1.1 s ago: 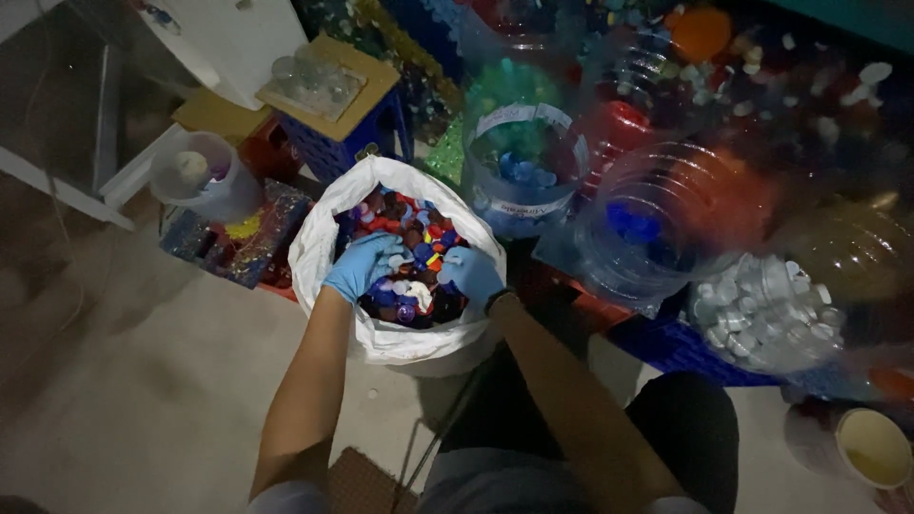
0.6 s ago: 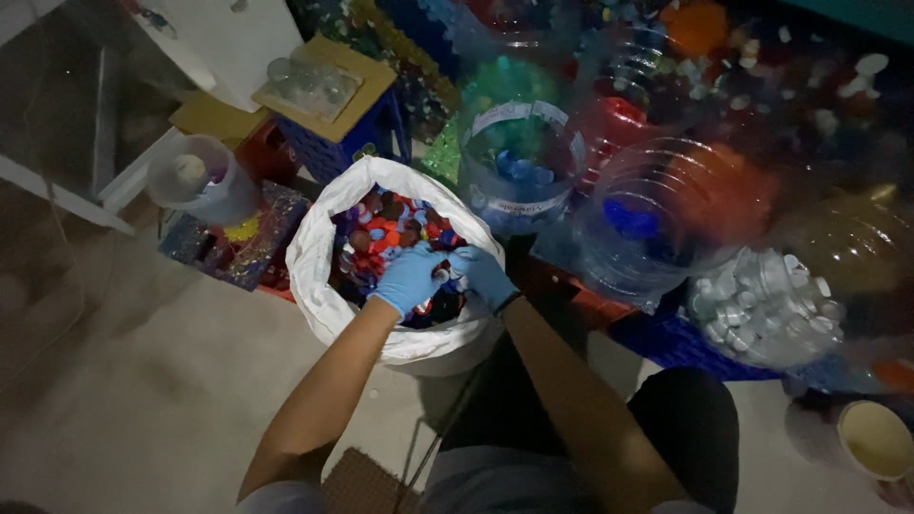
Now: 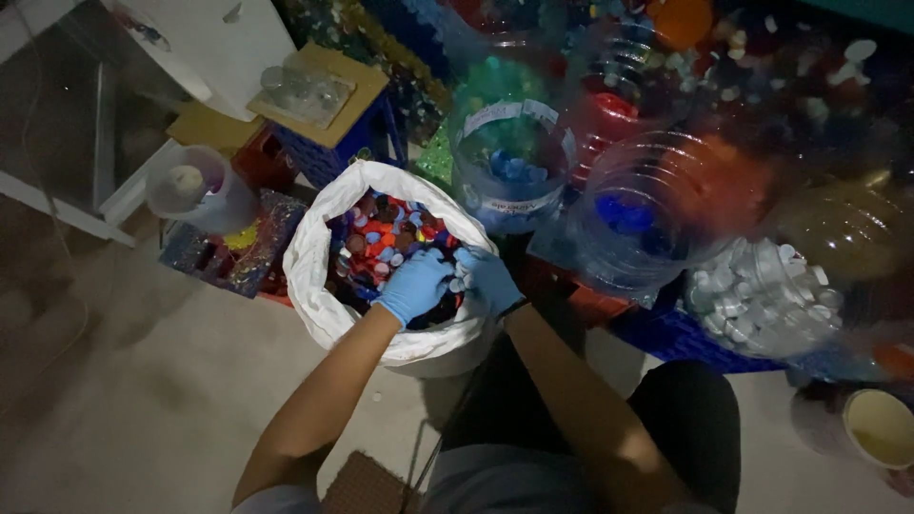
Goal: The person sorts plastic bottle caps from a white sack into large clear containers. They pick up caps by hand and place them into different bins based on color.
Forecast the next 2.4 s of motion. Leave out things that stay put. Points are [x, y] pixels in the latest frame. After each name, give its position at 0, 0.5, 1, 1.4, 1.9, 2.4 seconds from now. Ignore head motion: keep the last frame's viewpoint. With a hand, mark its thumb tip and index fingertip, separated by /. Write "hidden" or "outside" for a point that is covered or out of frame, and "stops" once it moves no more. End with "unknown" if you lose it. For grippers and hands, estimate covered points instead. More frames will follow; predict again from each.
handful of pale blue bottle caps: [460, 277] [466, 278] [463, 277] [450, 271] [446, 273] [449, 260]
left hand: [446, 279]/[446, 273] [451, 278]/[448, 270] [432, 274]/[431, 271] [436, 251]/[441, 245] [440, 257]/[444, 252] [420, 245]/[425, 240]
right hand: [455, 279]/[455, 244] [471, 244]/[464, 255] [463, 245]/[464, 257] [450, 239]/[444, 254] [447, 231]/[435, 245] [442, 248]/[434, 240]

